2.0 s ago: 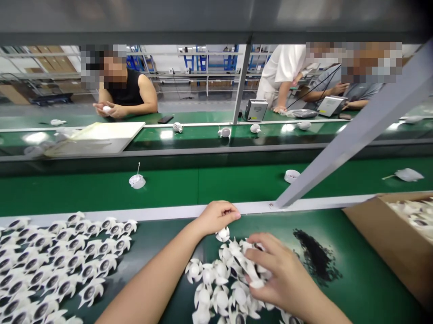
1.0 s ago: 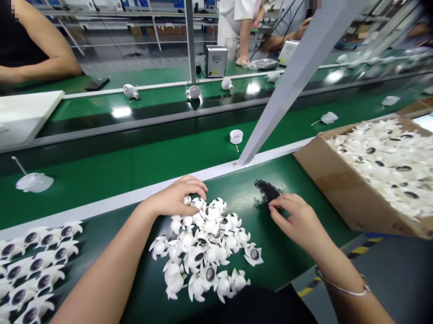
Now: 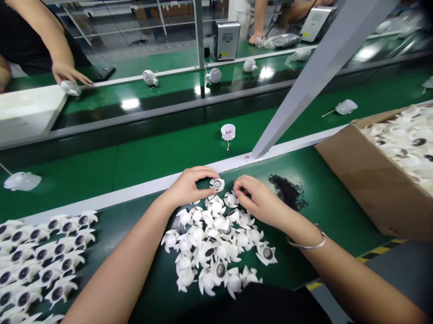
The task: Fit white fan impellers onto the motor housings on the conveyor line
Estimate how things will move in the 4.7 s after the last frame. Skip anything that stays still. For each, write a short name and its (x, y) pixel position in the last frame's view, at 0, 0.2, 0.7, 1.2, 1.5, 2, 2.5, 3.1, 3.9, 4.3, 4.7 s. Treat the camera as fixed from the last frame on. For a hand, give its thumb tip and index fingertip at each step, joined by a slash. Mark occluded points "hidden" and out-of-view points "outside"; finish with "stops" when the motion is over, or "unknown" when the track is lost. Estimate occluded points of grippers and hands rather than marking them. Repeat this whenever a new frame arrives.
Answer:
white fan impeller: hidden hidden (192, 200) (192, 200) (192, 200) (192, 200) (192, 200) (193, 197) (210, 181) (208, 183) (206, 183)
white motor housing with wire: (228, 132) (228, 132) (228, 132) (228, 132) (197, 139) (236, 173) (227, 177) (201, 149) stops
left hand: (217, 192)/(222, 179) (216, 190)/(219, 178) (213, 190)/(214, 177) (213, 190)/(216, 177) (214, 192)/(216, 176) (207, 170)/(206, 173) (216, 176)/(213, 173) (201, 201)/(204, 185) (214, 186)/(214, 186) (209, 188)/(211, 178) (208, 187)/(210, 178)
right hand: (240, 194)/(239, 198) (226, 187)/(226, 192) (218, 182)/(220, 183) (224, 158)/(215, 153) (199, 143)/(186, 145) (226, 183)/(221, 172) (221, 187)/(215, 184) (237, 168)/(229, 155) (282, 203)/(276, 193) (271, 193)/(269, 182) (209, 182)/(200, 171)

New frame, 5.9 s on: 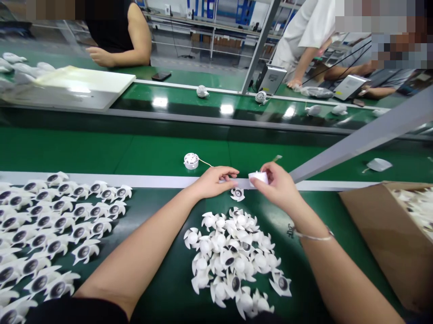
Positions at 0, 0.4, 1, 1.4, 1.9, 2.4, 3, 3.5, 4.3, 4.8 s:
white fan impeller: hidden hidden hidden (242, 216) (244, 217) (247, 198) (236, 191) (232, 190) (236, 190) (235, 192)
white motor housing with wire: (258, 179) (242, 189) (248, 190) (274, 157) stops
white motor housing with wire: (379, 165) (379, 165) (379, 165) (379, 165) (379, 165) (379, 165) (379, 165) (379, 165) (379, 165) (295, 162)
left hand: (237, 186)/(239, 174) (237, 181)/(239, 173) (240, 186)/(238, 178) (244, 226)/(248, 213) (247, 229)/(250, 222) (249, 194)/(244, 195) (241, 201)/(243, 180) (237, 202)/(236, 189) (238, 203)/(239, 189) (238, 205)/(239, 188)
right hand: (253, 180)/(257, 170) (245, 200)/(241, 194) (246, 194)/(242, 188) (300, 207)/(297, 202) (296, 225)/(291, 225) (292, 221)/(294, 228) (274, 208)/(273, 211) (238, 190)/(238, 192) (293, 195)/(287, 192) (291, 166)/(289, 156)

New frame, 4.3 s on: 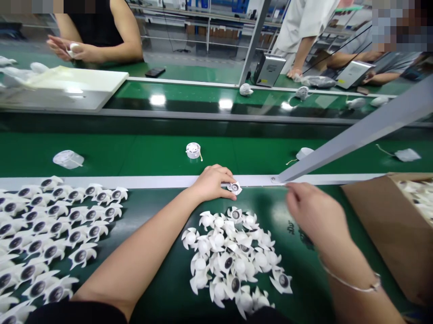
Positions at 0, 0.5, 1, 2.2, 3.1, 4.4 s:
white fan impeller: (235, 214) (235, 214) (235, 214) (235, 214) (236, 198) (233, 195)
white motor housing with wire: (304, 154) (294, 156) (325, 197) (172, 136) stops
left hand: (236, 201)/(237, 186) (236, 203)/(237, 185) (235, 179)/(236, 171) (240, 199)/(242, 177) (240, 197)/(243, 188) (235, 203)/(240, 193)
right hand: (292, 191)/(286, 188) (290, 160)/(288, 150) (318, 202)/(325, 192) (259, 183)/(256, 167) (297, 221)/(294, 227) (239, 201)/(237, 201)

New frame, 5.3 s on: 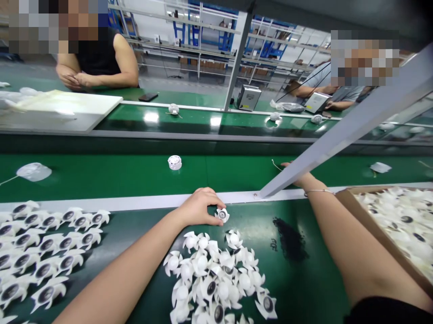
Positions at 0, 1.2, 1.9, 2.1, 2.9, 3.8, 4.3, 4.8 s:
white fan impeller: (233, 238) (233, 238) (233, 238) (235, 239) (235, 240) (224, 220) (222, 216) (220, 215)
white motor housing with wire: hidden (226, 211) (188, 149) stops
left hand: (223, 226)/(225, 211) (225, 207)/(228, 205) (233, 235)/(237, 232) (232, 238)/(233, 236) (230, 243)/(242, 234) (227, 207)/(225, 211) (224, 225)/(229, 217) (221, 223)/(227, 216)

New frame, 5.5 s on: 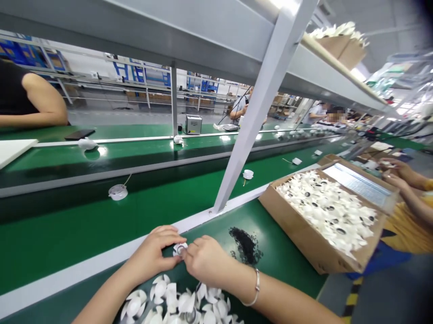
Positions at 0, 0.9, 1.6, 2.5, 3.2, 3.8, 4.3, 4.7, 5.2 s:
white fan impeller: hidden hidden (164, 288) (164, 288) (168, 267) (182, 243) (181, 243) (185, 245) (183, 246)
white motor housing with wire: (248, 175) (249, 183) (186, 232) (159, 269) (106, 213) stops
left hand: (179, 257)/(187, 242) (174, 264)/(187, 242) (174, 237)/(180, 225) (173, 248)/(175, 227) (166, 276)/(177, 268) (177, 250)/(181, 248) (180, 254)/(186, 235) (182, 259)/(186, 238) (180, 259)/(186, 239)
right hand: (189, 261)/(190, 262) (245, 185)/(252, 178) (190, 240)/(195, 233) (192, 249)/(184, 238) (247, 241)/(243, 241) (239, 251)/(235, 255) (239, 243)/(236, 248) (197, 242)/(196, 247) (185, 244)/(184, 245)

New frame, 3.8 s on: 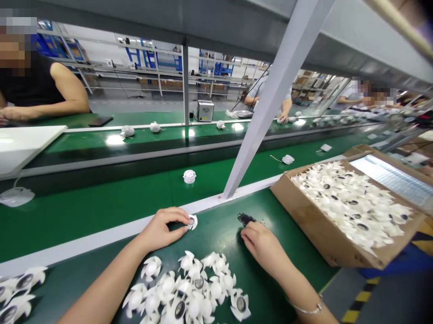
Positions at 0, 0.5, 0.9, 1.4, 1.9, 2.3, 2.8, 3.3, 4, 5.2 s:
white motor housing with wire: (288, 159) (288, 159) (288, 159) (288, 159) (288, 159) (260, 162) (256, 185) (180, 223) (195, 171) (195, 171)
left hand: (186, 226)/(191, 225) (189, 230)/(195, 215) (191, 235)/(195, 217) (189, 234)/(195, 218) (190, 234)/(193, 216) (187, 234)/(194, 217) (187, 225)/(190, 210) (184, 219)/(187, 209) (173, 202)/(172, 193) (133, 236)/(128, 224)
right hand: (245, 233)/(241, 237) (246, 227)/(242, 231) (205, 221)/(204, 226) (194, 223)/(193, 223) (226, 206)/(224, 206) (255, 165)/(257, 159) (254, 187)/(256, 179) (193, 230)/(190, 224) (216, 202)/(216, 181) (225, 218)/(215, 217)

